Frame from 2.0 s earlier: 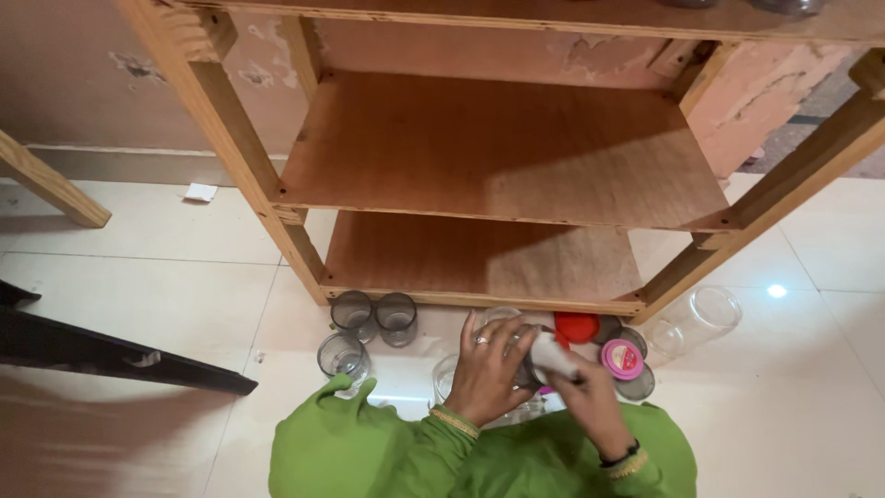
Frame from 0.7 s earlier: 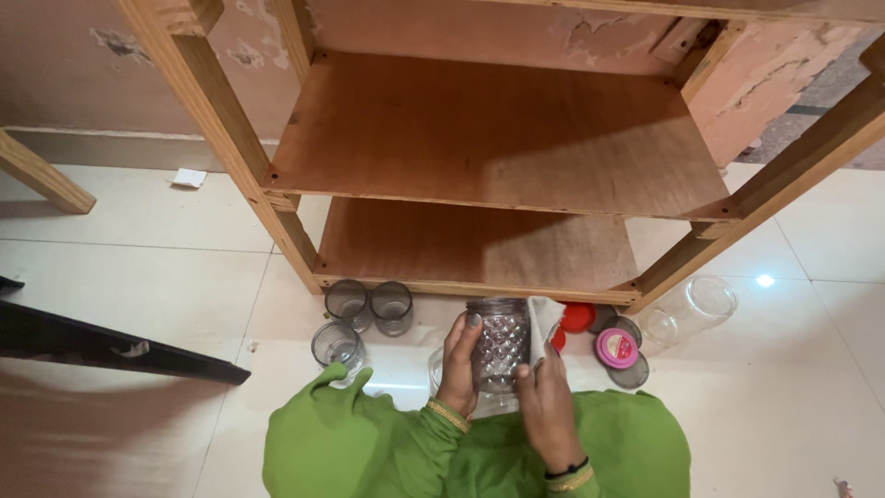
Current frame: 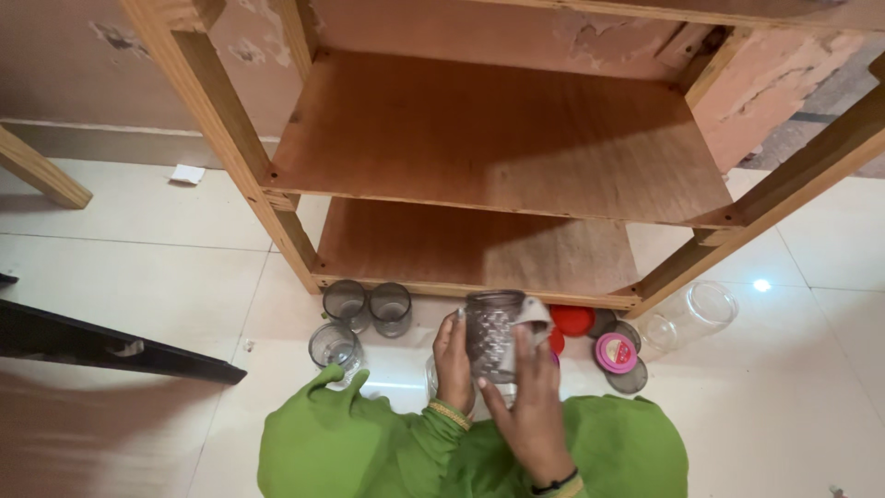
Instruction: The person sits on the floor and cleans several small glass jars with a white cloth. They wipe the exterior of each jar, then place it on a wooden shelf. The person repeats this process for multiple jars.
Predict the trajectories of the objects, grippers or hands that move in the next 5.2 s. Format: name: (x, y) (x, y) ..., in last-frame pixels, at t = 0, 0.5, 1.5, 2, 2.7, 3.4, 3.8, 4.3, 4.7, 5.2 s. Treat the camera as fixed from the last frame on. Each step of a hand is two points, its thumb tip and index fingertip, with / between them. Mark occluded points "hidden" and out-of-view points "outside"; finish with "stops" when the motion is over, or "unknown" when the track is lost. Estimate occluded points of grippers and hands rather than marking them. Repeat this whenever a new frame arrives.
smoky diamond-textured jar: (492, 336) (503, 342) (501, 351) (487, 341) (507, 346) (501, 352) (502, 334) (496, 334) (511, 359) (505, 355)
white cloth: (531, 324) (546, 326) (544, 339) (505, 339) (547, 325) (541, 342) (542, 323) (521, 326) (550, 346) (542, 335)
left hand: (461, 320)/(476, 314) (484, 321)/(499, 316) (474, 315)/(499, 311) (475, 314)/(497, 314) (507, 339)/(505, 317) (471, 323)/(495, 311) (511, 333)/(506, 316) (489, 323)/(490, 312) (490, 330)/(504, 317) (489, 321)/(507, 321)
right hand: (482, 382)/(521, 330) (493, 383)/(536, 332) (478, 394)/(542, 325) (477, 400)/(512, 337) (492, 388)/(547, 326) (492, 389)/(517, 345) (495, 385)/(545, 323) (485, 386)/(530, 329) (508, 386)/(530, 340) (493, 388)/(541, 325)

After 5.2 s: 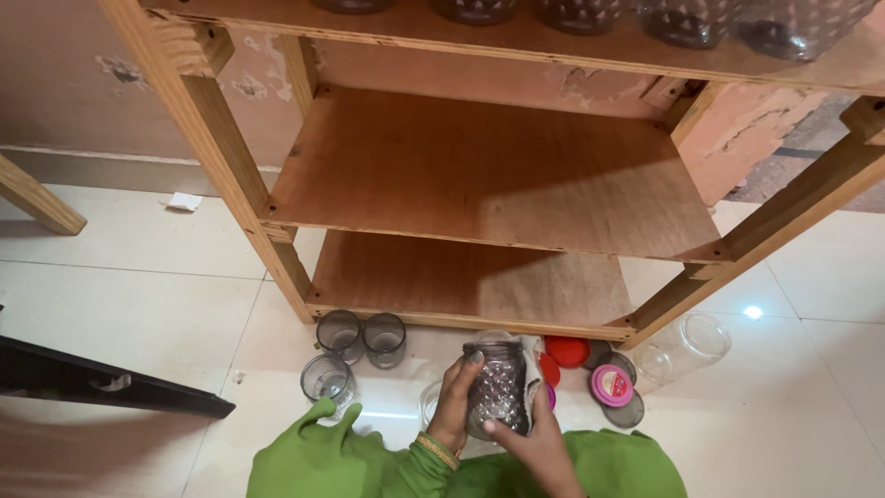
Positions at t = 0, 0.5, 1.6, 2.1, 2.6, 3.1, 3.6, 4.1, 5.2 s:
smoky diamond-textured jar: (496, 390) (487, 386) (480, 377) (498, 374) (484, 362) (479, 361) (497, 371) (471, 353) (483, 371)
white cloth: (532, 369) (523, 358) (505, 354) (537, 350) (525, 388) (509, 355) (533, 355) (498, 357) (519, 346)
left hand: (479, 355)/(498, 355) (469, 352)/(490, 348) (478, 354)/(486, 349) (510, 383)/(488, 344) (499, 380)/(471, 334) (481, 361)/(477, 340) (503, 378)/(490, 350) (479, 357)/(471, 341) (461, 351)/(473, 337)
right hand: (485, 425)/(531, 358) (471, 427)/(519, 360) (467, 420)/(503, 358) (485, 418)/(539, 355) (508, 400)/(500, 386) (497, 401)/(534, 363) (490, 404)/(538, 348) (492, 401)/(510, 360) (516, 383)/(521, 355)

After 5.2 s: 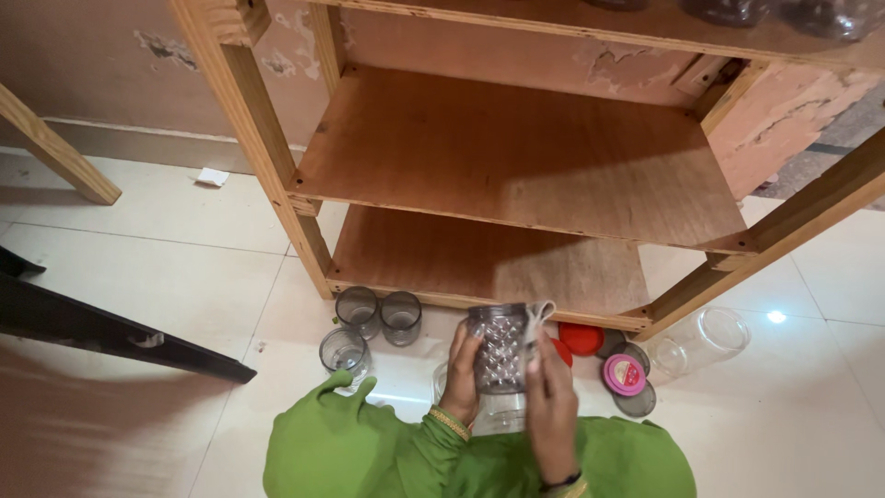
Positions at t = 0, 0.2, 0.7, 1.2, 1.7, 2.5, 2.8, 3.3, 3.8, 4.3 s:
smoky diamond-textured jar: (499, 349) (490, 340) (497, 353) (497, 334) (525, 364) (492, 337) (517, 363) (481, 341) (496, 343) (510, 361)
white cloth: (536, 326) (513, 341) (535, 326) (522, 332) (564, 337) (519, 338) (553, 346) (498, 355) (515, 365) (549, 358)
left hand: (479, 328)/(490, 315) (487, 336)/(491, 321) (506, 348)/(495, 313) (515, 359)/(479, 303) (494, 341)/(515, 322) (496, 340)/(492, 320) (485, 334)/(509, 331) (462, 323)/(484, 320) (478, 329)/(488, 314) (494, 348)/(510, 329)
right hand: (532, 362)/(538, 335) (504, 381)/(512, 347) (525, 359)/(540, 326) (520, 369)/(530, 336) (561, 357)/(549, 332) (478, 386)/(521, 335) (525, 369)/(549, 327) (466, 399)/(504, 342) (447, 426)/(503, 357) (509, 383)/(564, 334)

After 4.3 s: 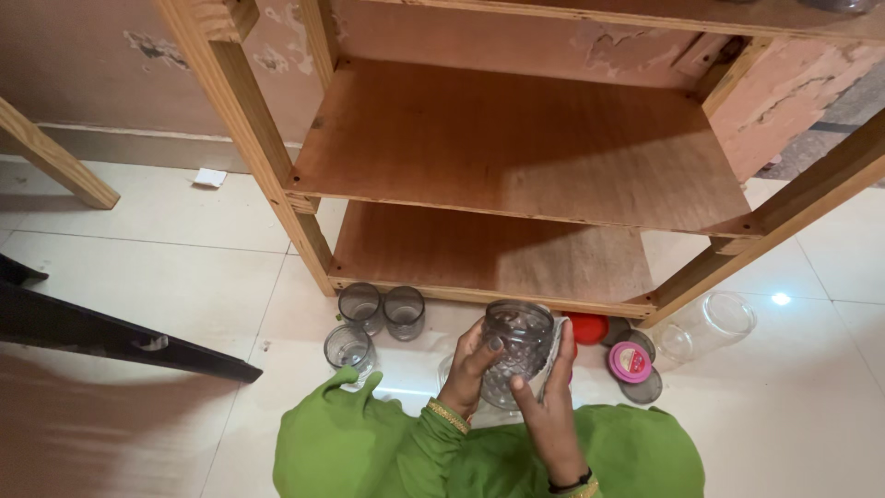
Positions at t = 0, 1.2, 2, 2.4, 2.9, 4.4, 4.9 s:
smoky diamond-textured jar: (516, 353) (511, 339) (524, 331) (526, 344) (526, 345) (525, 338) (515, 338)
white cloth: (555, 349) (539, 366) (585, 337) (531, 389) (514, 402) (541, 366) (532, 378)
left hand: (499, 340)/(514, 320) (498, 332)/(503, 312) (531, 362)/(507, 299) (514, 365)/(527, 323) (502, 352)/(522, 325) (527, 362)/(544, 342) (513, 368)/(528, 321)
right hand: (515, 375)/(569, 324) (499, 383)/(540, 322) (590, 360)/(592, 330) (514, 392)/(519, 368) (517, 401)/(518, 383) (543, 356)/(533, 336) (540, 383)/(522, 358)

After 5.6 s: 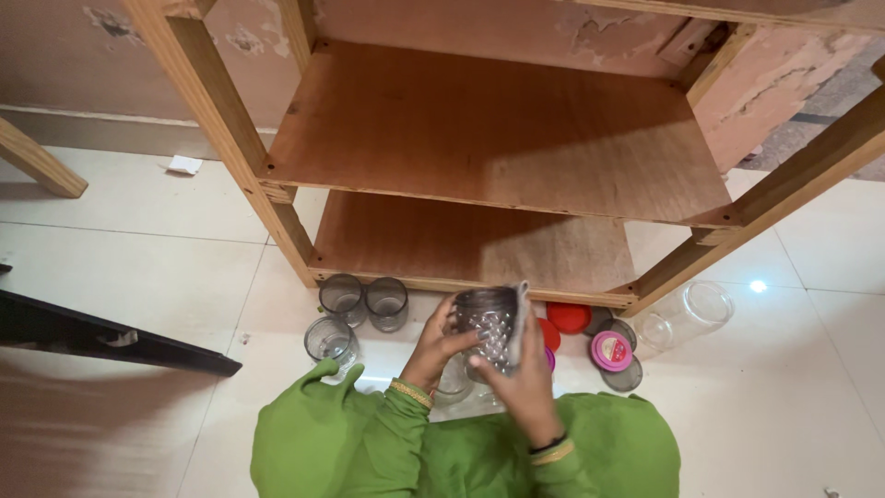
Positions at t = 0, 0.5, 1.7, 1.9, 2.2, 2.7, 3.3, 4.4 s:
smoky diamond-textured jar: (488, 331) (507, 326) (439, 285) (438, 287) (440, 289) (445, 292) (452, 295) (470, 243)
white cloth: (519, 322) (542, 319) (607, 350) (569, 378) (567, 380) (562, 383) (557, 376) (556, 342)
dark grey jar lid: (622, 376) (622, 376) (622, 376) (622, 376) (622, 376) (622, 376) (581, 344) (543, 273)
left hand: (478, 335)/(473, 294) (499, 345)/(488, 298) (451, 304)/(414, 277) (452, 305)/(412, 280) (452, 307)/(412, 281) (455, 309)/(419, 281) (467, 308)/(420, 279) (481, 272)/(443, 227)
right hand: (474, 358)/(529, 303) (495, 348)/(543, 301) (624, 336)/(616, 340) (576, 351)/(588, 359) (571, 361)/(589, 364) (567, 361)/(580, 364) (557, 366)/(570, 358) (555, 323)/(549, 323)

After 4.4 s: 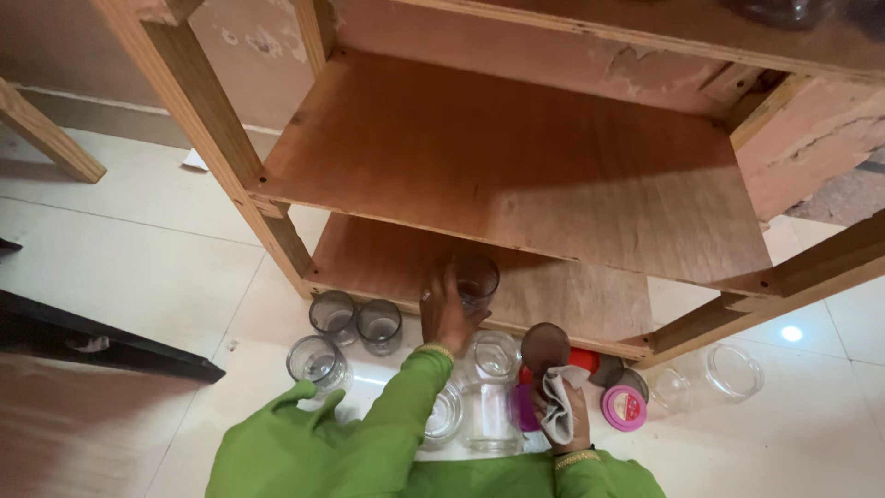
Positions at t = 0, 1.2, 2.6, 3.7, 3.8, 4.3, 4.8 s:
white cloth: (559, 401) (481, 397) (472, 400) (463, 408) (471, 398) (463, 430) (587, 321)
dark grey jar lid: (545, 347) (465, 376) (464, 381) (449, 413) (444, 418) (445, 402) (443, 411)
left hand: (484, 314)/(448, 260) (462, 376)/(474, 360) (458, 377)/(473, 366) (446, 364)/(481, 360) (444, 364)/(478, 357) (444, 368)/(461, 360) (436, 360)/(446, 367)
right hand: (560, 379)/(553, 379) (495, 422)/(485, 377) (469, 427)/(475, 382) (465, 434)/(459, 389) (477, 428)/(473, 382) (466, 428)/(466, 415) (589, 338)/(600, 312)

